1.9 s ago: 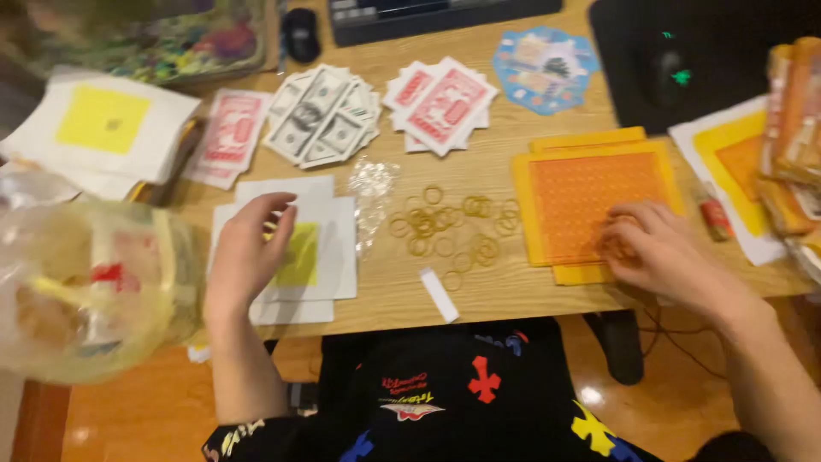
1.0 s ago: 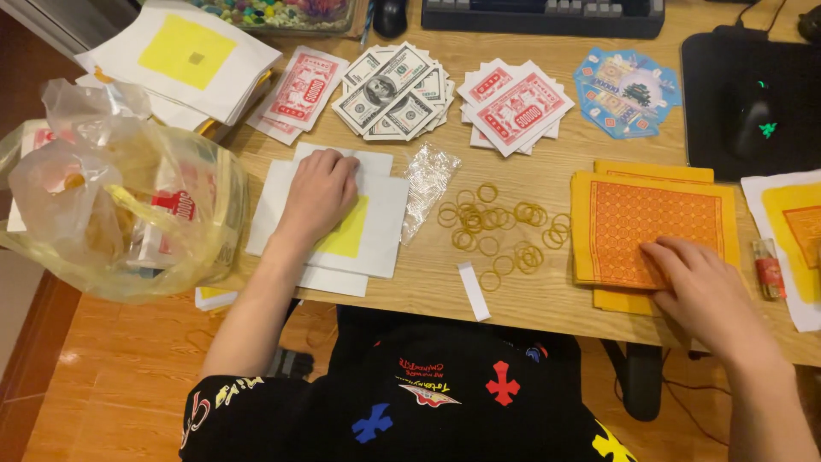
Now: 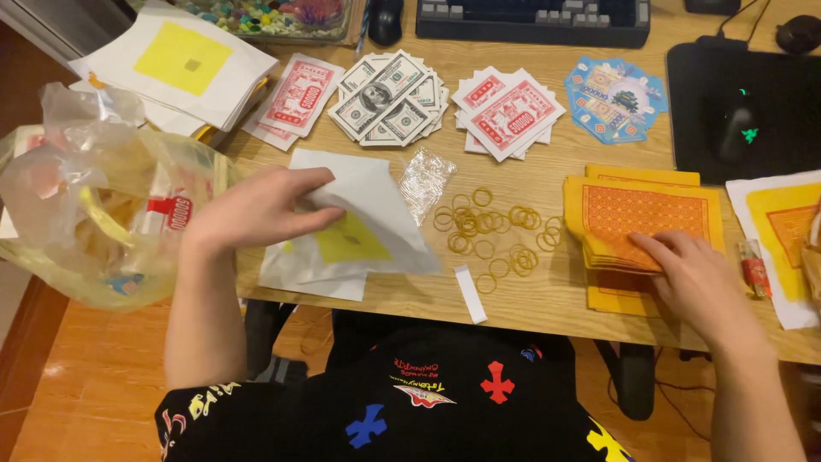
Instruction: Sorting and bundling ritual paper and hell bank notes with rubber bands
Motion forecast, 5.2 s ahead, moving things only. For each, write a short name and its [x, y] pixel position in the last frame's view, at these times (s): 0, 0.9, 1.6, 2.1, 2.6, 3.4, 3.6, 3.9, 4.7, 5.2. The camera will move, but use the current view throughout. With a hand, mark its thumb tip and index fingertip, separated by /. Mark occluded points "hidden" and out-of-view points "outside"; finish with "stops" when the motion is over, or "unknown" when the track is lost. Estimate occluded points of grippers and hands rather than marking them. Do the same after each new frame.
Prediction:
white joss paper stack with yellow square: [349, 231] [549, 222] [545, 211] [553, 231] [553, 270] [471, 315] [512, 304] [568, 288] [527, 280] [536, 276]
orange patterned joss paper stack: [644, 226] [608, 124] [580, 120] [581, 162] [594, 222] [544, 273] [570, 309] [530, 276] [485, 216] [516, 201]
left hand: [339, 215]/[307, 211] [518, 174]/[513, 188] [502, 172]/[493, 188] [518, 201]/[515, 208] [524, 249]/[531, 215] [442, 258]/[468, 268] [445, 288]/[506, 246] [519, 258]/[536, 247] [489, 223]/[492, 198] [518, 263]/[520, 242]
right hand: [664, 275]/[635, 235] [622, 236]/[597, 220] [590, 210]/[575, 207] [617, 227]/[612, 211] [605, 250]/[586, 230] [629, 247]/[608, 247] [630, 256]/[606, 261] [577, 171]/[547, 143] [492, 194]/[486, 181] [520, 176]/[523, 149]

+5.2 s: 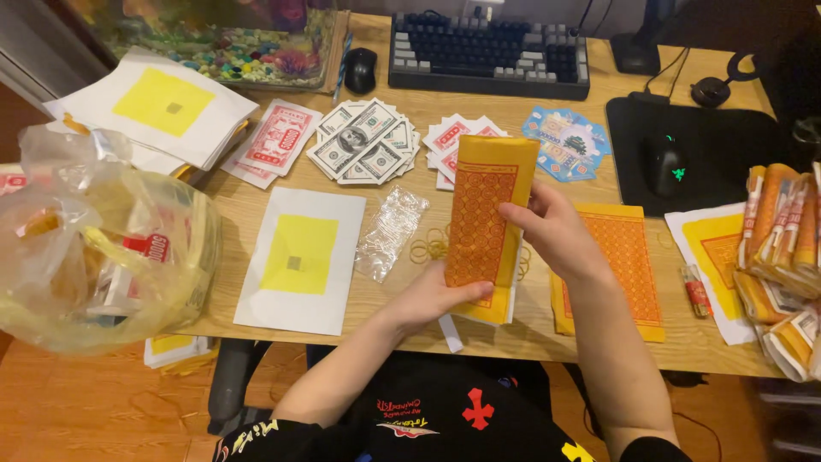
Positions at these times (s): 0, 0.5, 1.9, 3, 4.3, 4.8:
orange patterned joss paper stack: [489, 228] [478, 262] [433, 223] [499, 192] [443, 215] [451, 235]
left hand: [494, 287]/[494, 268] [494, 268]/[493, 253] [440, 238]/[433, 226] [444, 172]/[450, 157] [443, 213]/[440, 200] [452, 229]/[453, 213]
right hand: [491, 206]/[492, 182] [471, 230]/[467, 221] [437, 217]/[433, 210] [498, 175]/[506, 168] [565, 146]/[568, 137] [577, 139]/[575, 129]

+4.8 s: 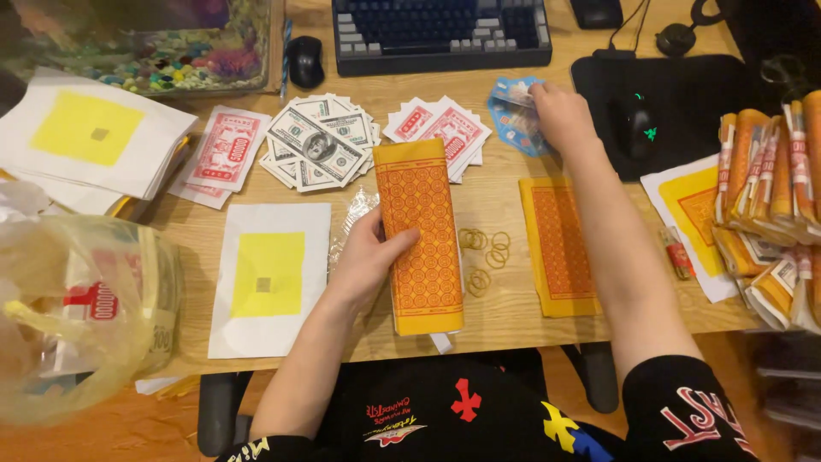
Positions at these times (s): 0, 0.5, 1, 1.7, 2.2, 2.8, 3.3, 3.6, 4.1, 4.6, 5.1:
orange patterned joss paper stack: [418, 237] [414, 240] [423, 256] [444, 206] [416, 242] [353, 221] [353, 220] [373, 227] [388, 239] [377, 217] [384, 227]
imitation hundred-dollar note: hidden hidden hidden [415, 210] [400, 256] [341, 222] [342, 219] [359, 225] [371, 241] [364, 232] [377, 239]
blue hell bank note: [520, 103] [498, 115] [432, 259] hidden hidden hidden hidden hidden hidden hidden hidden
red 500000 hell bank note: [453, 133] [453, 133] [453, 133] [453, 133] [453, 133] [431, 148] [442, 149] [420, 216] [410, 234] [390, 231] [398, 241]
left hand: [418, 232]/[418, 212] [407, 230]/[413, 220] [417, 223]/[419, 219] [438, 285]/[419, 206] [413, 254]/[408, 231] [352, 216]/[349, 205] [345, 215]/[347, 197] [366, 213]/[365, 202] [391, 218]/[373, 203] [377, 230]/[370, 207] [385, 237]/[368, 202]
right hand: [541, 108]/[538, 97] [519, 117]/[506, 95] [449, 256]/[426, 259] [432, 273]/[435, 221] [428, 238]/[427, 224] [445, 162]/[419, 124] [449, 137]/[448, 130] [424, 206]/[416, 189] [403, 230]/[398, 187] [401, 223]/[414, 191] [393, 241]/[412, 221]

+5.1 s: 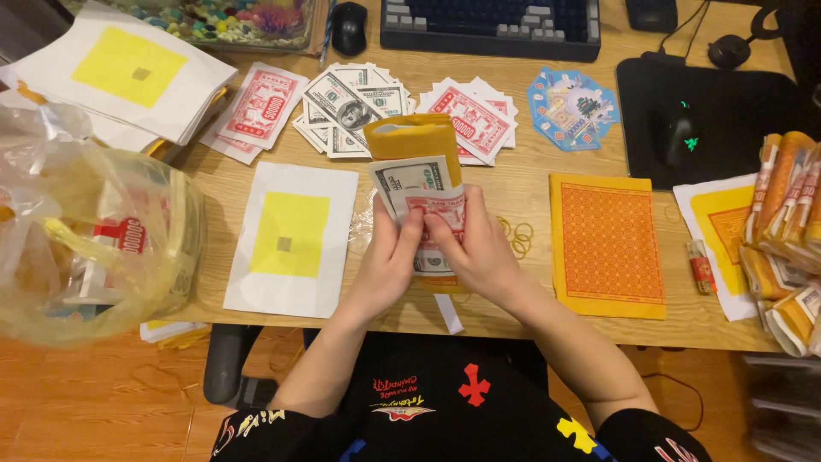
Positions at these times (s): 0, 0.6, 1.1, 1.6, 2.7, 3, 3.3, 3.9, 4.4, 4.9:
orange patterned joss paper stack: [421, 203] [423, 209] [463, 250] [467, 260] [454, 181] [467, 176] [492, 206] [517, 185] [471, 178] [452, 207]
imitation hundred-dollar note: [418, 212] [417, 210] [456, 256] [458, 263] hidden hidden hidden [503, 202] [462, 184] [453, 218]
blue hell bank note: hidden hidden hidden hidden hidden [496, 172] [495, 191] hidden hidden hidden
red 500000 hell bank note: [435, 218] [437, 214] [475, 263] [474, 273] hidden hidden [504, 190] [506, 217] [479, 194] [481, 231]
yellow rubber band: hidden [480, 240] hidden hidden [495, 219] [489, 215] [470, 231] [505, 219] [480, 206] hidden
left hand: [423, 212]/[408, 176] [408, 203]/[408, 184] [455, 242]/[461, 210] [453, 244]/[466, 215] [505, 231]/[477, 209] [497, 219]/[493, 237] [442, 258]/[479, 212] [484, 199]/[482, 186] [446, 180]/[451, 165] [435, 189]/[457, 204]
right hand: [428, 218]/[449, 201] [481, 239]/[481, 231] [482, 249]/[483, 221] [489, 239]/[479, 235] [485, 203]/[498, 189] [503, 198]/[504, 190] [501, 212]/[507, 208] [524, 200]/[537, 193] [492, 217]/[487, 206] [471, 267]/[480, 232]

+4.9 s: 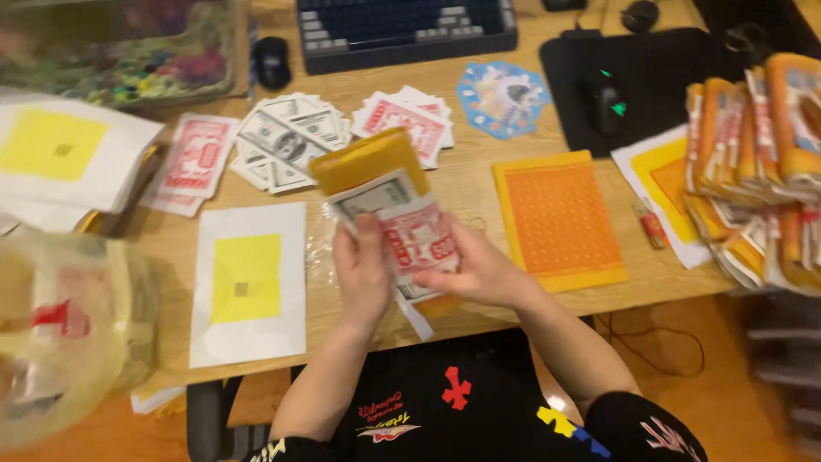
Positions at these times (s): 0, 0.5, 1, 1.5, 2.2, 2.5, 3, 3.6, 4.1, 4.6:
orange patterned joss paper stack: [389, 221] outside [781, 195] [695, 120] [685, 122] stops
imitation hundred-dollar note: [391, 231] [583, 211] [770, 192] [689, 107] [686, 115] stops
red 500000 hell bank note: [418, 239] [600, 220] [778, 202] [691, 109] stops
left hand: [360, 209]/[387, 218] [303, 242]/[313, 229] [313, 229]/[322, 229] [294, 225]/[309, 225] [286, 219]/[300, 216] [280, 221]/[297, 217] [271, 223]/[287, 218] [285, 222]/[299, 219] stops
right hand: [420, 275]/[421, 239] outside [774, 233]/[785, 207] [698, 109]/[720, 89] [592, 102]/[618, 65] [605, 108]/[633, 78] [605, 106]/[623, 80] [588, 106]/[606, 73] [586, 107]/[601, 80] [585, 105]/[598, 82]

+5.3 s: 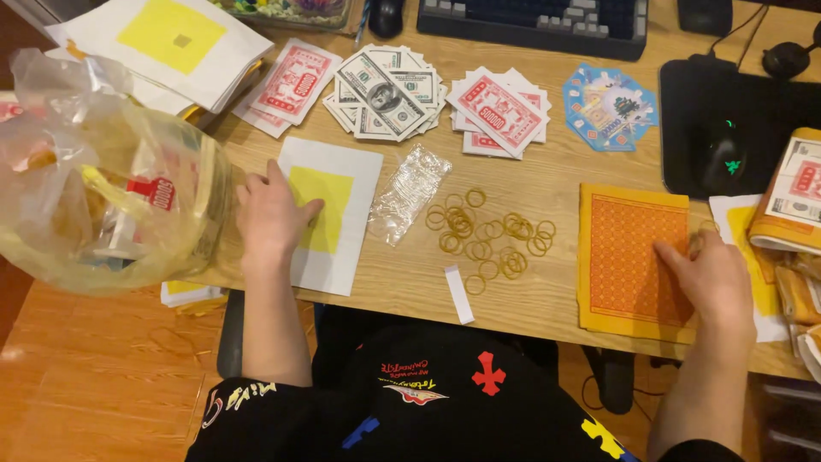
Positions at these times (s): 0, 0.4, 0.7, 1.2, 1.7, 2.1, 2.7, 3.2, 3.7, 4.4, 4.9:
white joss paper stack with yellow square: [318, 213] [310, 207] [284, 172] [534, 220] [528, 212] [526, 230] [550, 247] [531, 187] [505, 285] [463, 213] [364, 171]
orange patterned joss paper stack: [635, 262] [642, 256] [699, 245] [578, 121] [556, 119] [564, 144] [566, 198] [554, 106] [533, 240] [431, 205] [327, 151]
left hand: [321, 202]/[270, 166] [284, 189]/[281, 184] [249, 184]/[241, 181] [520, 178]/[512, 183] [511, 180]/[505, 184] [507, 191]/[494, 190] [519, 231]/[523, 198] [465, 189]/[475, 177] [428, 225]/[476, 237] [425, 187]/[424, 165] [315, 150]/[316, 147]
right hand: [658, 244]/[696, 263] [667, 236]/[677, 237] [753, 235]/[758, 215] [617, 217]/[613, 185] [569, 222]/[580, 191] [581, 222]/[586, 201] [611, 225]/[576, 203] [609, 195]/[598, 178] [639, 222]/[617, 224] [576, 100]/[565, 93] [371, 114]/[374, 95]

